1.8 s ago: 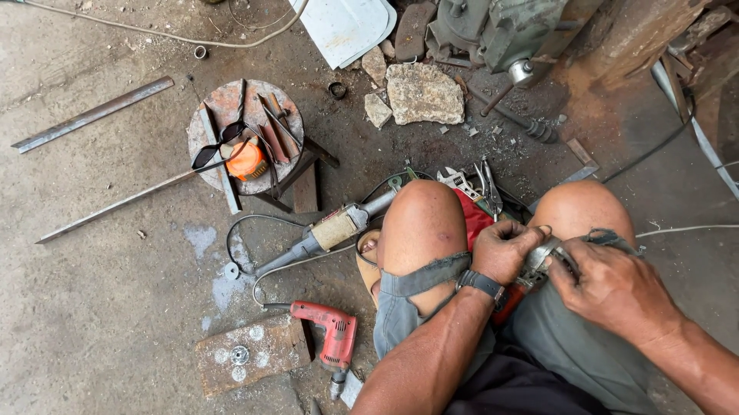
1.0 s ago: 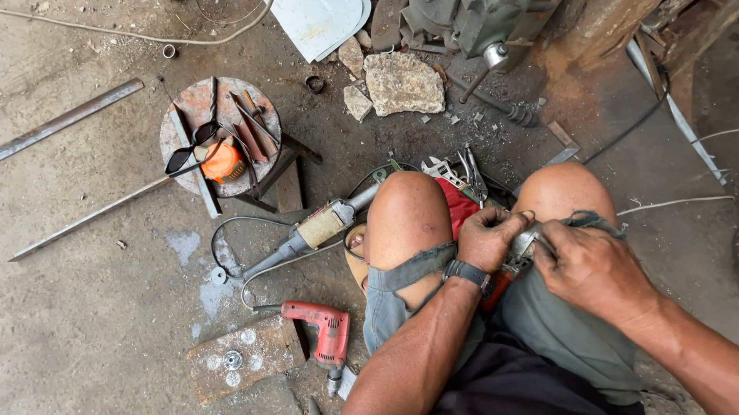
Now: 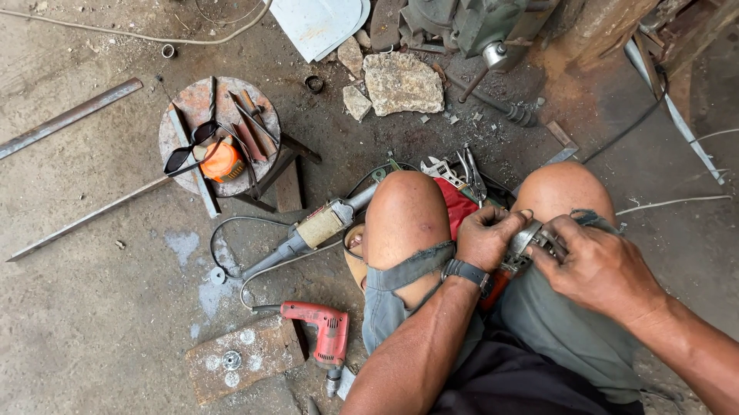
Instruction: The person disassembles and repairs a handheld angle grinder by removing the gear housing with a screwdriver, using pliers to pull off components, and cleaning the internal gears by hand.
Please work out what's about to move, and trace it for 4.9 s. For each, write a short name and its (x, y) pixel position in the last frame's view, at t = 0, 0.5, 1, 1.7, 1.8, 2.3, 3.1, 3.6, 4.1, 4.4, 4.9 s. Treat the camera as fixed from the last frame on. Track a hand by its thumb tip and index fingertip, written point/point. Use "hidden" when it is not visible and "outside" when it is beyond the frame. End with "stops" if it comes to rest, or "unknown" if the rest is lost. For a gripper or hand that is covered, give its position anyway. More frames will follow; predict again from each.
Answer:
orange angle grinder with metal gear head: (516, 256) (518, 255) (516, 255) (514, 258) (515, 256) (516, 258) (517, 256) (514, 257) (516, 255) (516, 255) (531, 253)
screwdriver with worn cream handle: (551, 241) (543, 244) (547, 244) (551, 241) (546, 246) (546, 242) (555, 239) (548, 246) (554, 243) (550, 247) (637, 69)
right hand: (535, 253)/(550, 231) (540, 240)/(548, 243) (540, 251)/(557, 243) (541, 247)/(551, 233) (544, 243)/(552, 248) (541, 245)/(552, 245) (541, 252)/(556, 240) (548, 245)/(554, 246) (542, 251)/(554, 239) (549, 245)/(556, 245) outside

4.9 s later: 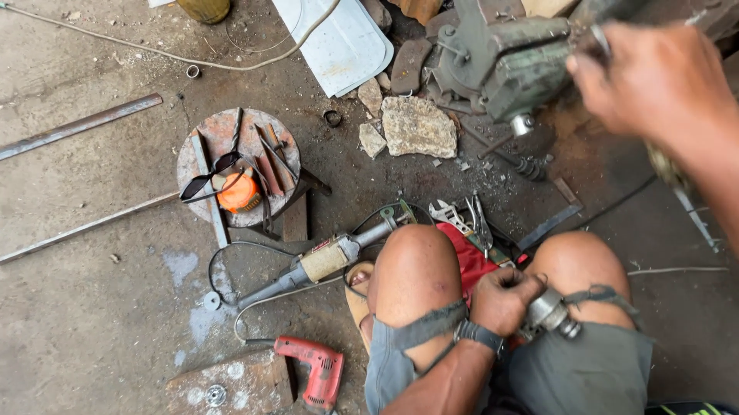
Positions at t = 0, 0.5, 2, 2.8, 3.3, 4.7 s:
orange angle grinder with metal gear head: (543, 316) (550, 310) (499, 315) (468, 312) (469, 316) (451, 306)
screwdriver with worn cream handle: (658, 156) outside (546, 333) (520, 366) (522, 379) (508, 242)
left hand: (541, 278)/(529, 293) (546, 276)/(539, 287) (496, 285)/(512, 268) (439, 276)/(465, 262) (444, 282)/(471, 265) (435, 269)/(437, 260)
right hand: (573, 65)/(596, 54) (512, 5)/outside (521, 330)/(522, 292) (534, 398)/(518, 357) (545, 387)/(511, 360) (502, 250)/(515, 238)

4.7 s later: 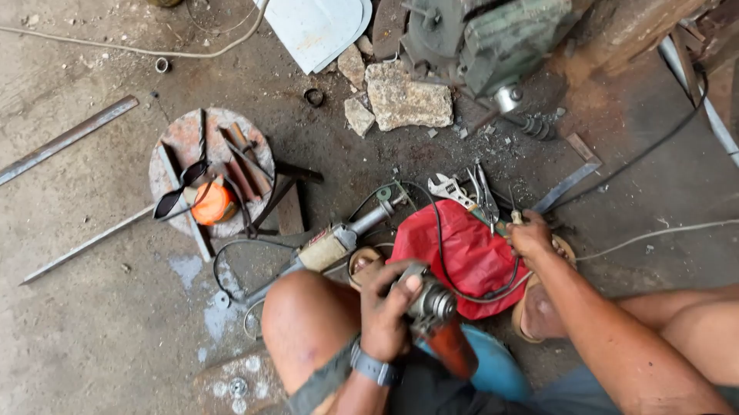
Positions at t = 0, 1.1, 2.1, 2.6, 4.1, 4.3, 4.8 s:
orange angle grinder with metal gear head: (439, 319) (443, 281) (511, 350) (483, 317) (515, 313) stops
screwdriver with worn cream handle: (516, 217) (497, 183) stops
silver locking pliers: (484, 196) (483, 186) (585, 279) outside (611, 410) (614, 410) outside
left hand: (417, 281)/(423, 266) (451, 277)/(451, 268) (487, 301)/(511, 273) (472, 259)/(485, 247) (538, 273)/(541, 264) (543, 281)/(546, 268) (543, 279)/(545, 268)
right hand: (509, 227)/(523, 212) (482, 212)/(494, 205) unknown

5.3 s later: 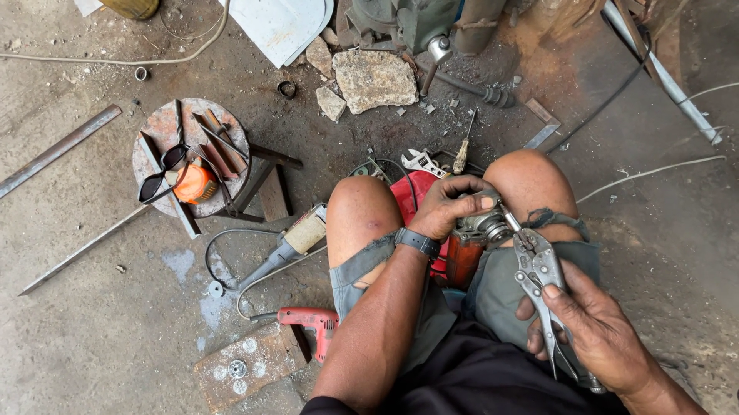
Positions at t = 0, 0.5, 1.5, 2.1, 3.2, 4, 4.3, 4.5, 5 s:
orange angle grinder with metal gear head: (471, 237) (471, 246) (428, 256) (452, 241) (479, 245) (475, 244) (477, 238) (482, 238) (486, 239)
silver locking pliers: (546, 294) (549, 305) (562, 225) (571, 254) (551, 299) (552, 298) (556, 301) (561, 305) (578, 286)
left hand: (490, 203)/(493, 195) (491, 216)/(494, 206) (426, 219)/(422, 214) (448, 213)/(449, 197) (488, 214)/(490, 205) (492, 216)/(492, 207) (486, 194)/(477, 214) (488, 199)/(486, 211) (490, 200)/(487, 214)
right hand: (547, 289)/(524, 267) (553, 299)/(526, 273) (545, 243)/(549, 234) (578, 295)/(595, 244) (573, 339)/(570, 288) (566, 344)/(574, 287) (577, 337)/(571, 282) (576, 339)/(572, 279) (591, 333)/(588, 267)

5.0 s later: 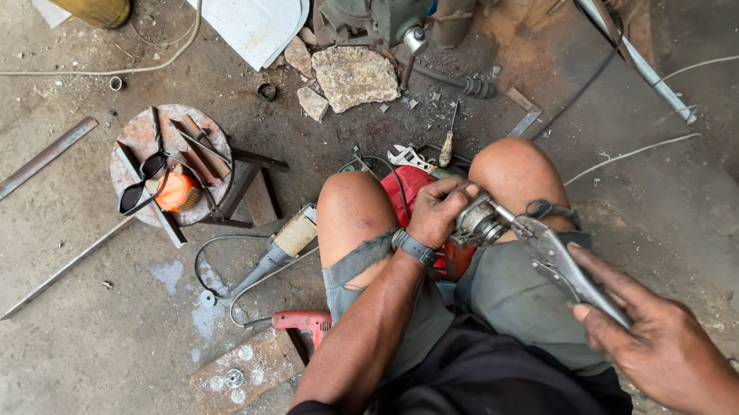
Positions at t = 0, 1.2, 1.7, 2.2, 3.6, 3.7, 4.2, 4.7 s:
silver locking pliers: (566, 267) (579, 248) (565, 250) (567, 230) (580, 279) (584, 284) (569, 258) (567, 238)
left hand: (475, 189)/(473, 203) (491, 195)/(485, 202) (467, 174)/(478, 198) (466, 172)/(481, 192) (471, 174)/(482, 196) (471, 174)/(483, 196) (471, 174)/(484, 194) (513, 229)/(500, 205)
right hand: (582, 313)/(574, 249) (603, 292)/(603, 253) (582, 274)/(575, 250) (606, 260)/(579, 219) (554, 261)/(541, 237) (567, 254)/(549, 242) (550, 273)/(546, 236) (608, 260)/(554, 207)

